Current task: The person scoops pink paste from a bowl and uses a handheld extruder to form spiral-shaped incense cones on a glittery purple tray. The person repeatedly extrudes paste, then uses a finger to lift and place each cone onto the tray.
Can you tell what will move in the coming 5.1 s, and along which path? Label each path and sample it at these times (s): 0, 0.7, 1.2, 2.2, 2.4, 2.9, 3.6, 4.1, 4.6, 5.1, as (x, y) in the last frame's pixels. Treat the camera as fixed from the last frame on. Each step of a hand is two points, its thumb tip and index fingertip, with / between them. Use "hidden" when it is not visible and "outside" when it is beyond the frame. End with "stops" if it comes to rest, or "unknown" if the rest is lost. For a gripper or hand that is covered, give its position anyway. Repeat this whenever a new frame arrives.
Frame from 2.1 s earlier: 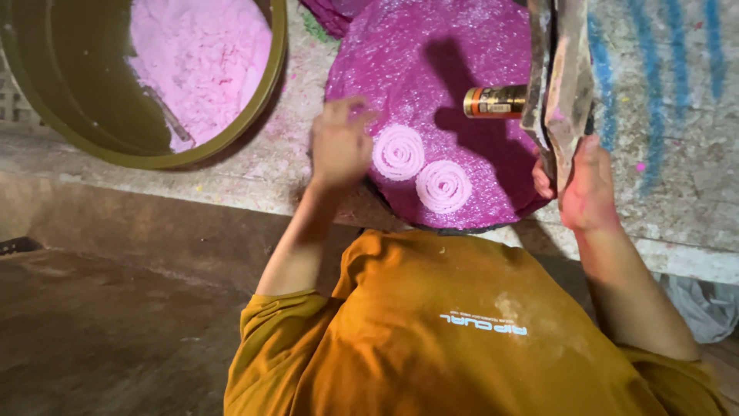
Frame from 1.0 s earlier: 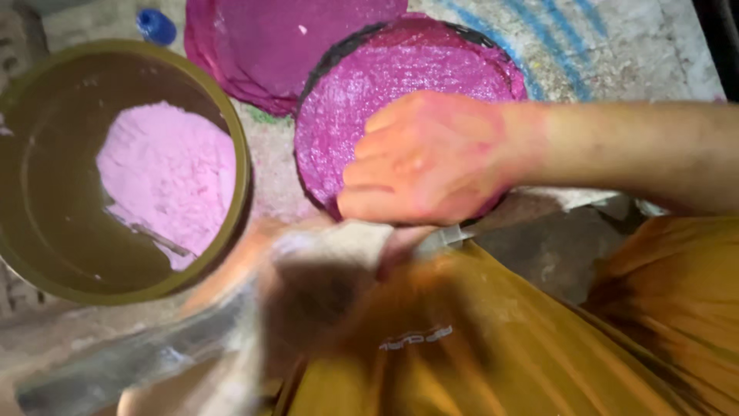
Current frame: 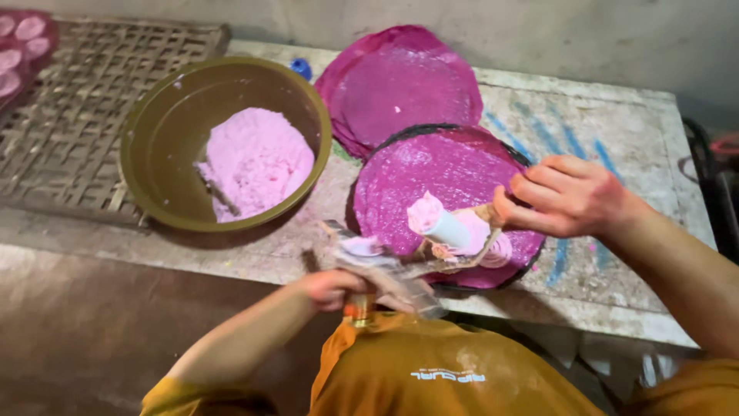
dark-handled extruder barrel with gold nozzle: (369, 263) (187, 197) (74, 141) (85, 140) (88, 139) (81, 136) (90, 124) (107, 122) (59, 94) (76, 87)
light wooden plunger with white piston: (464, 237) (204, 135) (51, 78) (67, 82) (71, 79) (59, 75) (82, 60) (129, 84) (41, 22) (51, 18)
thin wooden spatula: (217, 192) (217, 192) (217, 192) (217, 192) (221, 187) (230, 175) (246, 154) (203, 102) (144, 116) (165, 117)
large lump of pink paste: (256, 159) (256, 159) (211, 125) (216, 119) (227, 117) (218, 120) (220, 133) stops
left hand: (364, 296)/(394, 291) (215, 201)/(208, 190) (101, 125)/(62, 106) (117, 123)/(74, 106) (118, 121)/(75, 104) (109, 117)/(81, 101) (113, 111)/(82, 89) (131, 120)/(124, 98) (79, 85)/(47, 60) (79, 76)/(42, 46)
right hand: (494, 196)/(493, 190) (208, 150)/(195, 134) (207, 129)/(200, 124) (180, 98)/(168, 67) (182, 148)/(200, 144) (204, 149)/(212, 149) (229, 141)/(230, 134) (129, 113)/(123, 103) (133, 124)/(106, 91) (150, 125)/(144, 103)

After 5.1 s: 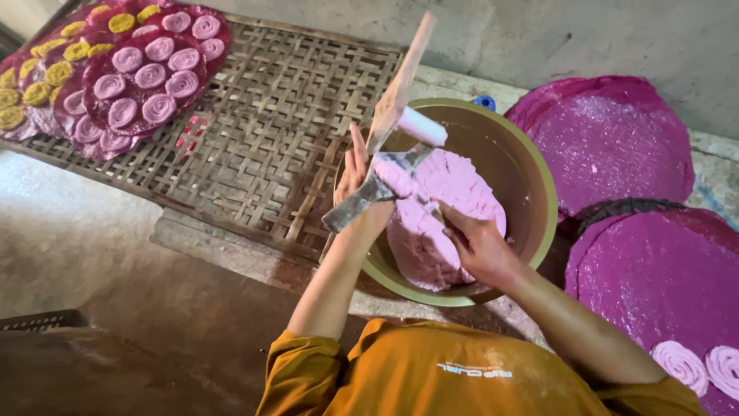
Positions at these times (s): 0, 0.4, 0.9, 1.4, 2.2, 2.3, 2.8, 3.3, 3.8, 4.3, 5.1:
dark-handled extruder barrel with gold nozzle: (387, 180) (410, 205) (396, 211) (370, 189) (342, 171) (384, 194) (641, 325) outside outside (700, 306) (635, 264)
light wooden plunger with white piston: (393, 113) (441, 153) (439, 161) (390, 131) (347, 99) (407, 118) outside outside outside outside (686, 261)
round tray lined with glittery purple sheet: (667, 300) (667, 300) (667, 300) (667, 300) (667, 300) (667, 300) (667, 300) (667, 300) (660, 276) (694, 252) (694, 252)
thin wooden spatula: (427, 206) (443, 201) (439, 206) (439, 196) (455, 194) (466, 223) (464, 163) stops
left hand: (390, 168)/(375, 139) (422, 209)/(406, 164) (408, 205)/(403, 171) (398, 190)/(366, 148) (376, 182)/(368, 163) (412, 215)/(411, 199) (665, 364)/(673, 346) outside (576, 270)/(558, 238) (645, 211)/(701, 183) (586, 178)/(604, 181)
right hand: (444, 231)/(439, 205) (468, 225)/(465, 215) (482, 223)/(475, 212) (490, 227)/(483, 202) (476, 235)/(476, 197) (494, 225)/(511, 172) outside outside outside outside/(720, 351) (721, 293)/(691, 331)

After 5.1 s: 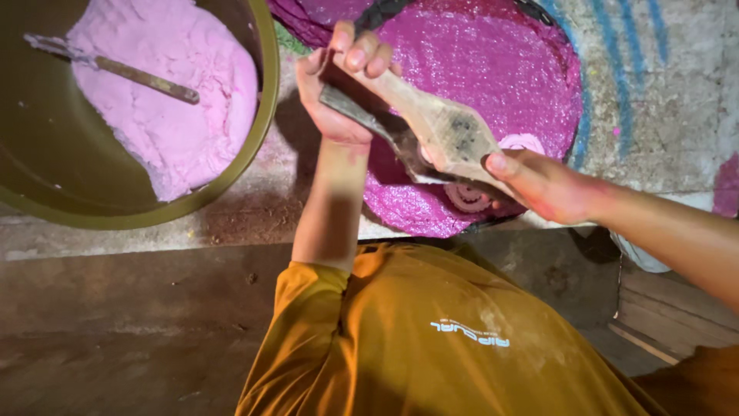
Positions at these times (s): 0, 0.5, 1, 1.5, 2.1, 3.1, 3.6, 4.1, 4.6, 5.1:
dark-handled extruder barrel with gold nozzle: (410, 156) (418, 138) (486, 103) (551, 96) (443, 165) (425, 137) (454, 151) (422, 176) (432, 125) (436, 180)
light wooden plunger with white piston: (456, 136) (472, 118) (545, 96) (639, 97) (484, 128) (472, 113) (503, 125) (465, 144) (480, 101) (480, 150)
small pink paste coil: hidden (409, 165) (423, 175) (306, 124) hidden hidden hidden hidden hidden hidden
left hand: (317, 57)/(339, 57) (321, 24)/(349, 23) (423, 170)/(420, 128) (308, 137)/(304, 115) (337, 66)/(371, 53) (317, 34)/(353, 33) (340, 52)/(381, 46) (291, 72)/(334, 67) (318, 10)/(361, 11) (315, 74)/(356, 74)
right hand: (495, 157)/(481, 195) (513, 139)/(493, 183) (584, 137)/(527, 155) (666, 152)/(586, 129) (524, 142)/(493, 180) (518, 129)/(511, 172) (545, 137)/(536, 188) (516, 158)/(502, 202) (525, 120)/(516, 155) (529, 163)/(519, 215)

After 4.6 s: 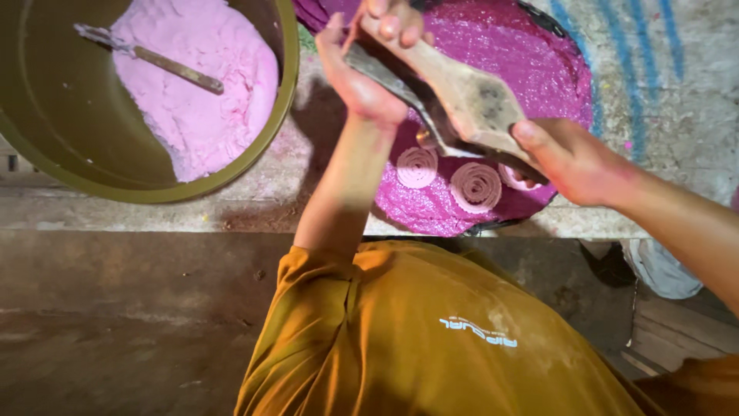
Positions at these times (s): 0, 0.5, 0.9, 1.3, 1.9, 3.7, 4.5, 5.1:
dark-handled extruder barrel with gold nozzle: (436, 127) (437, 180) (480, 129) (480, 138) (521, 125) (586, 149) (584, 155) (556, 139)
light wooden plunger with white piston: (483, 106) (481, 153) (526, 107) (527, 127) (570, 119) (631, 157) (627, 160) (601, 142)
round tray lined with glittery purple sheet: (473, 113) (473, 113) (473, 113) (473, 113) (473, 113) (473, 113) (473, 113) (461, 128)
left hand: (335, 14)/(375, 17) (328, 72)/(367, 74) (392, 3)/(432, 16) (433, 129)/(449, 107) (413, 136)/(416, 115) (369, 133)/(388, 116) (379, 144)/(386, 126) (361, 175)/(336, 149)
right hand: (524, 126)/(516, 162) (528, 168)/(517, 220) (567, 131)/(554, 182) (569, 158)/(543, 187) (600, 156)/(542, 164) (644, 207)/(566, 199) (639, 208)/(564, 193) (614, 180)/(547, 181)

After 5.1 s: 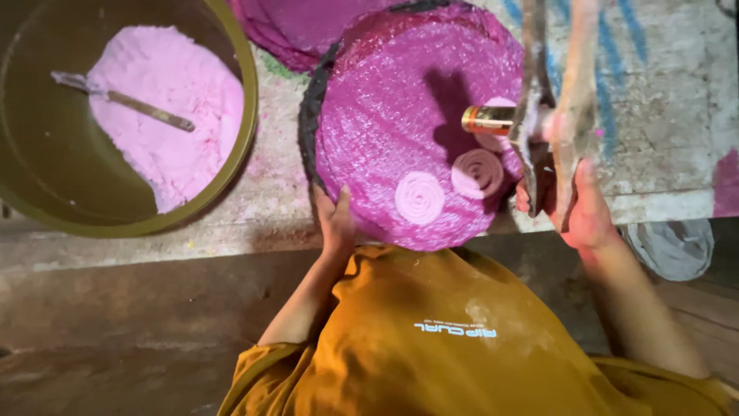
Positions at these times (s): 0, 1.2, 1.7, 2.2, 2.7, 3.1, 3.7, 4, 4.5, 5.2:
dark-handled extruder barrel with gold nozzle: (529, 124) (380, 174) (364, 168) (388, 137) (404, 171) (370, 124) (390, 177) (407, 160) (362, 160) (432, 141)
light wooden plunger with white piston: (575, 121) (405, 146) (388, 137) (410, 109) (428, 142) (395, 97) (415, 151) (430, 133) (385, 131) (456, 116)
left hand: (340, 181)/(314, 159) (254, 102)/(293, 113) (227, 92)/(271, 102) (258, 61)/(296, 74) (278, 95)/(312, 108) (246, 43)/(282, 56) (271, 100)/(302, 115) (288, 59)/(320, 78) (214, 56)/(255, 74) (325, 45)/(357, 59)
right hand: (592, 160)/(527, 167) (448, 151)/(459, 183) (435, 145)/(449, 172) (457, 114)/(474, 150) (473, 143)/(486, 181) (439, 101)/(468, 141) (459, 153)/(483, 189) (474, 137)/(494, 177) (436, 137)/(463, 176) (499, 122)/(523, 168)

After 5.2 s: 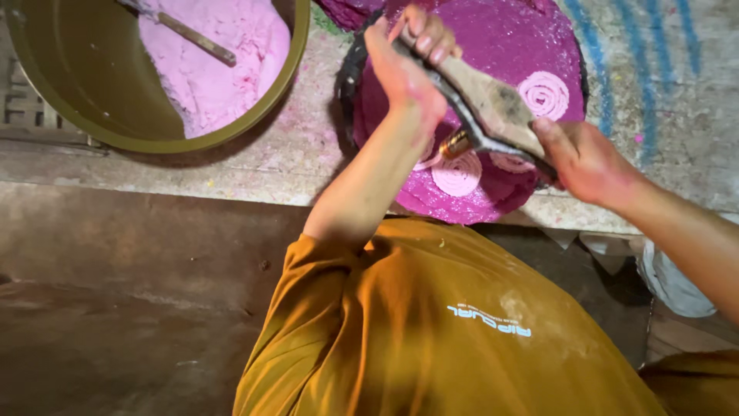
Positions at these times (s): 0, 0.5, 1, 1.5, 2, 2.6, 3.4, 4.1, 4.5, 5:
dark-handled extruder barrel with gold nozzle: (471, 129) (454, 142) (483, 112) (494, 120) (510, 131) (519, 138) (597, 150) (546, 127) (326, 291) (118, 277)
light wooden plunger with white piston: (500, 107) (485, 129) (515, 99) (528, 110) (543, 127) (551, 132) (629, 143) (586, 123) (405, 303) (223, 320)
left hand: (383, 15)/(413, 34) (411, 111)/(436, 107) (433, 142)/(435, 117) (426, 135)/(433, 120) (420, 130)/(426, 117) (416, 134)/(418, 121) (245, 42)/(209, 3) (383, 107)/(382, 19) (377, 299)/(388, 286) (150, 275)/(156, 255)
right hand: (540, 120)/(554, 170) (526, 145)/(516, 180) (545, 129)/(520, 160) (558, 145)/(517, 171) (569, 161)/(519, 176) (573, 170)/(520, 184) (640, 196)/(573, 201) (591, 182)/(567, 175) (447, 308)/(454, 216) (253, 297)/(269, 263)

